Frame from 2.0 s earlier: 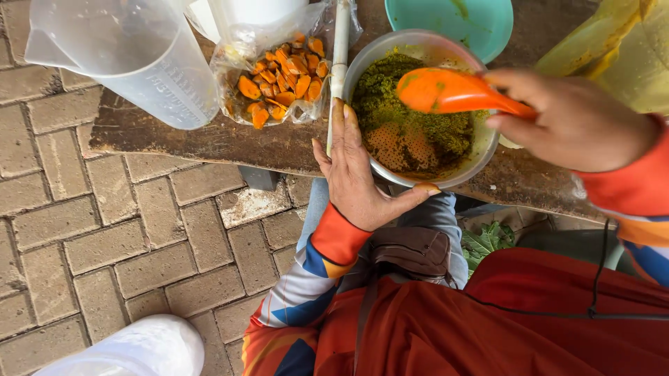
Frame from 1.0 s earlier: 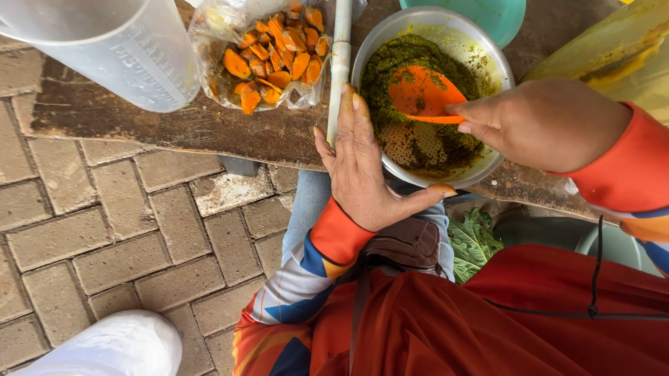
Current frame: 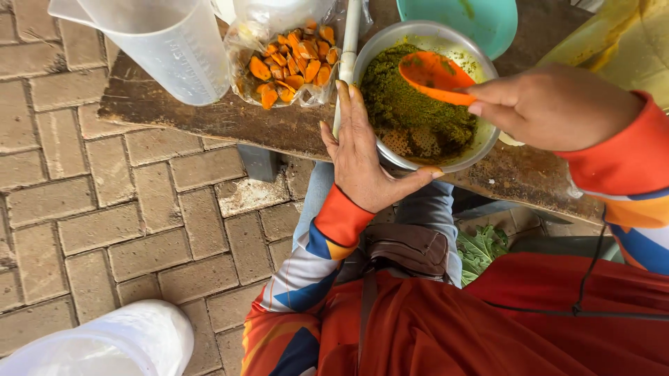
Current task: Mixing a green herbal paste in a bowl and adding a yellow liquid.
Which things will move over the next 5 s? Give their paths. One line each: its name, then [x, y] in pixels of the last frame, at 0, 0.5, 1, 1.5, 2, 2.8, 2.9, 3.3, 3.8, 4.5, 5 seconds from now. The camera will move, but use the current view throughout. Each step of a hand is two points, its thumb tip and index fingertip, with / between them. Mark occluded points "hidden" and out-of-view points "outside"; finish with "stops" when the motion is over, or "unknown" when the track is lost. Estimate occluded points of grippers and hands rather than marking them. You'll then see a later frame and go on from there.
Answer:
orange plastic spoon: [441, 79] [394, 99] [428, 76] [425, 81] [421, 93] [464, 53] [454, 47] [413, 79] [452, 58] [436, 109] [468, 85]
right hand: [475, 119]/[468, 110] [428, 135]/[420, 125] [455, 101]/[451, 100] [446, 115]/[443, 111] [448, 130]/[444, 125] [495, 72]/[496, 37] [481, 64]/[478, 36] [454, 97]/[437, 67] [484, 78]/[474, 50] [499, 114]/[464, 98] [505, 111]/[506, 71]

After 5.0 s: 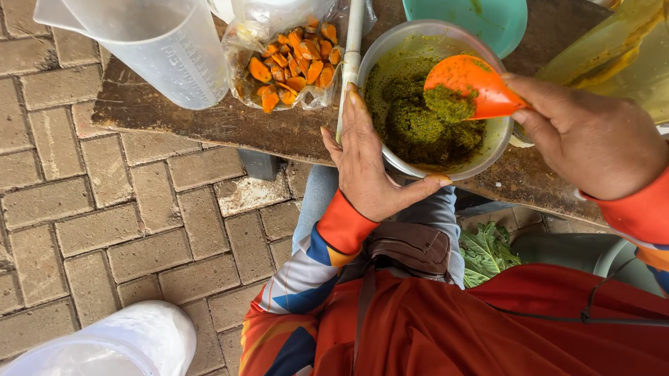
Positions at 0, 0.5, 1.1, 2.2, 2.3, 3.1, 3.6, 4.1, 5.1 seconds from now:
orange plastic spoon: [476, 90] [431, 119] [429, 118] [490, 81] [489, 77] [451, 89] [464, 105] [503, 73] [424, 97]
right hand: [514, 117]/[516, 75] [472, 149]/[466, 112] [463, 143]/[451, 114] [540, 117]/[531, 82] [532, 109]/[525, 80] [486, 126]/[482, 113] [507, 128]/[503, 101] [545, 102]/[547, 77] [454, 123]/[468, 125]

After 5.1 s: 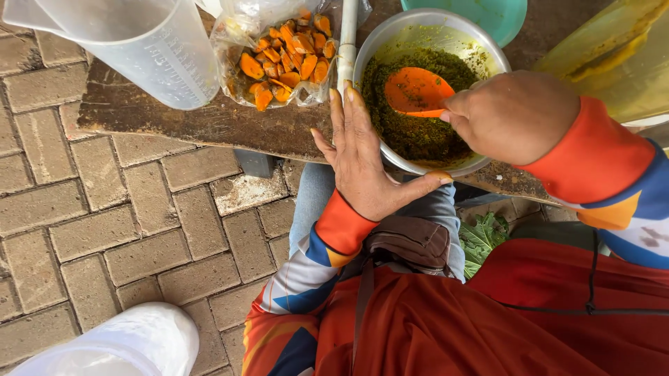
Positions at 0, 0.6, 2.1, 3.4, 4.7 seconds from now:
orange plastic spoon: [420, 93] [410, 124] [450, 77] [419, 133] [435, 88]
right hand: [451, 118]/[465, 120] [443, 150]/[446, 146] [484, 98]/[495, 97] [460, 144]/[448, 124] [464, 113]/[464, 111]

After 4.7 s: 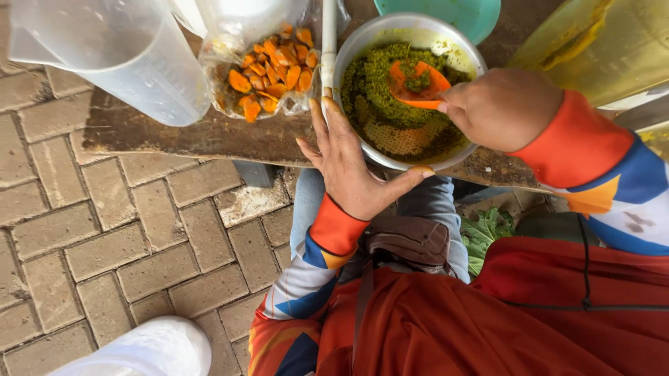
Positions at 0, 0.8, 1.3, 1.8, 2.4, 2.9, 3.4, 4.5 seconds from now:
orange plastic spoon: [420, 86] [399, 86] [401, 102] [453, 88] [465, 51] [482, 49] [501, 48] [482, 84]
metal strainer bowl with green paste: [410, 92] [410, 92] [410, 92] [418, 85] [419, 66] [453, 46] [439, 59] [467, 67]
left hand: [428, 173]/[331, 102] [425, 173]/[328, 101] [418, 172]/[325, 102] [354, 109]/[311, 70] [345, 79]/[343, 70] [352, 21]/outside [356, 80]/[331, 29] [384, 101]/[388, 81]
right hand: [450, 108]/[451, 107] [433, 103]/[428, 100] [448, 118]/[434, 111] [489, 113]/[495, 88] [490, 96]/[499, 73] [575, 49]/[565, 59] [535, 90]/[542, 59] [519, 125]/[521, 104]

